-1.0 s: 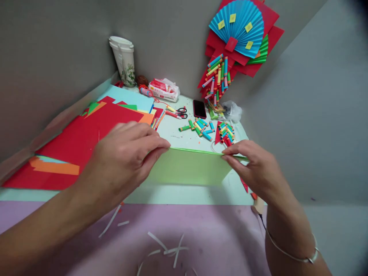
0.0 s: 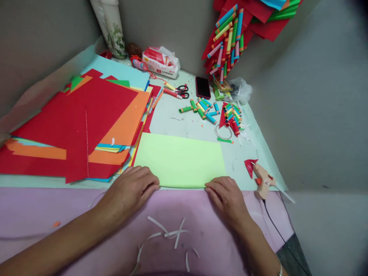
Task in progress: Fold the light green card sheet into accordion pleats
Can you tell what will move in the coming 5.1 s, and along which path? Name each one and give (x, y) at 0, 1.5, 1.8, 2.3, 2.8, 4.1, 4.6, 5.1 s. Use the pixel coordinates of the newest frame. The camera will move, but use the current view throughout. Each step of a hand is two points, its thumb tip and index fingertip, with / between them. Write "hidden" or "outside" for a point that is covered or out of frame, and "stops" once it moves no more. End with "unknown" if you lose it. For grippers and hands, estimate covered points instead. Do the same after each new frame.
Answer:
left hand: (157, 183)/(156, 190) (154, 180)/(152, 185) (149, 181)/(149, 189) (148, 180)/(149, 186) (149, 181)/(148, 185) (146, 182)/(144, 186) (139, 183)/(139, 188) (141, 183)/(139, 186)
right hand: (210, 188)/(206, 187) (212, 184)/(215, 188) (213, 184)/(216, 189) (214, 183)/(216, 188) (212, 183)/(217, 187) (212, 183)/(220, 188) stops

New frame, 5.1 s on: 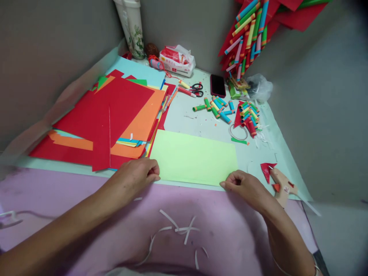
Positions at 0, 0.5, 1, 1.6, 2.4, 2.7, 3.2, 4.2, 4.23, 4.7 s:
left hand: (155, 176)/(153, 179) (150, 175)/(150, 180) (149, 175)/(153, 181) (160, 174)/(157, 184) (170, 176)/(159, 179) (170, 176)/(159, 178) (170, 176)/(165, 181) (176, 182)/(189, 180) (176, 182)/(189, 180) (169, 184)/(190, 180)

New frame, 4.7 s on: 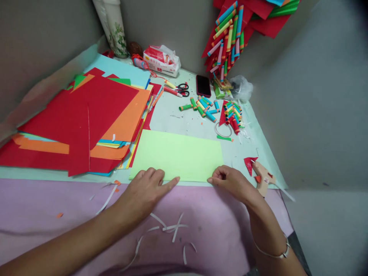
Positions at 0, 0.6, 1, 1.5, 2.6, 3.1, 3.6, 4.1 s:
left hand: (157, 185)/(178, 179) (155, 192)/(183, 179) (156, 197)/(186, 179) (167, 191)/(184, 181) (167, 199)/(192, 181) (167, 195)/(192, 181) stops
right hand: (211, 180)/(217, 183) (212, 180)/(218, 182) (213, 180)/(218, 182) (215, 180)/(219, 182) (221, 178)/(224, 182) (222, 179)/(227, 183) stops

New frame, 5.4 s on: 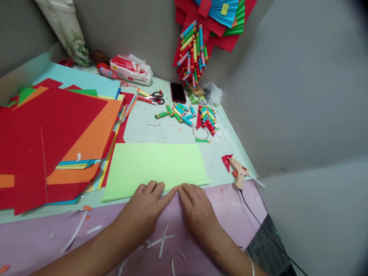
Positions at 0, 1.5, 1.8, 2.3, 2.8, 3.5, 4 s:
left hand: (152, 207)/(175, 189) (152, 207)/(176, 189) (154, 210)/(173, 189) (153, 216)/(162, 196) (147, 221)/(157, 197) (131, 224)/(126, 201) (125, 229)/(118, 204)
right hand: (185, 198)/(178, 189) (195, 202)/(184, 186) (187, 203)/(177, 190) (186, 208)/(175, 193) stops

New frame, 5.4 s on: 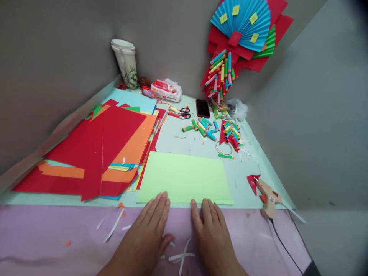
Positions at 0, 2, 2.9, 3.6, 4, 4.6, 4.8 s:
light green card sheet: (185, 177) (190, 233) (182, 197) (183, 199) stops
left hand: (170, 230)/(172, 204) (166, 178)/(161, 186) (164, 166)/(166, 169) (161, 173)/(165, 173) (160, 175)/(164, 175) (160, 179)/(166, 177) (160, 179)/(166, 177)
right hand: (201, 224)/(193, 203) (218, 187)/(217, 195) (201, 170)/(198, 174) (204, 176)/(198, 180) (205, 178)/(198, 181) (203, 180)/(196, 180) (203, 180)/(195, 178)

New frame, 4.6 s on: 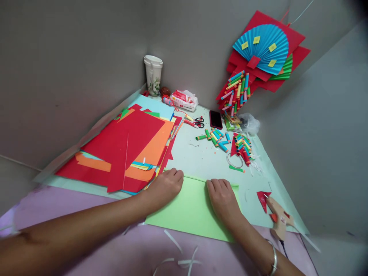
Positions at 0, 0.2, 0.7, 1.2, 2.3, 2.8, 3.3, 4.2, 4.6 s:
left hand: (174, 180)/(179, 179) (174, 180)/(179, 179) (173, 180)/(179, 178) (174, 181)/(180, 177) (173, 178)/(188, 172) stops
right hand: (215, 187)/(207, 186) (215, 188)/(207, 184) (215, 187)/(207, 182) (215, 188)/(207, 182) (215, 186)/(208, 181) (223, 187)/(216, 188) (230, 189)/(221, 191) (232, 193)/(226, 191) (233, 196)/(227, 186)

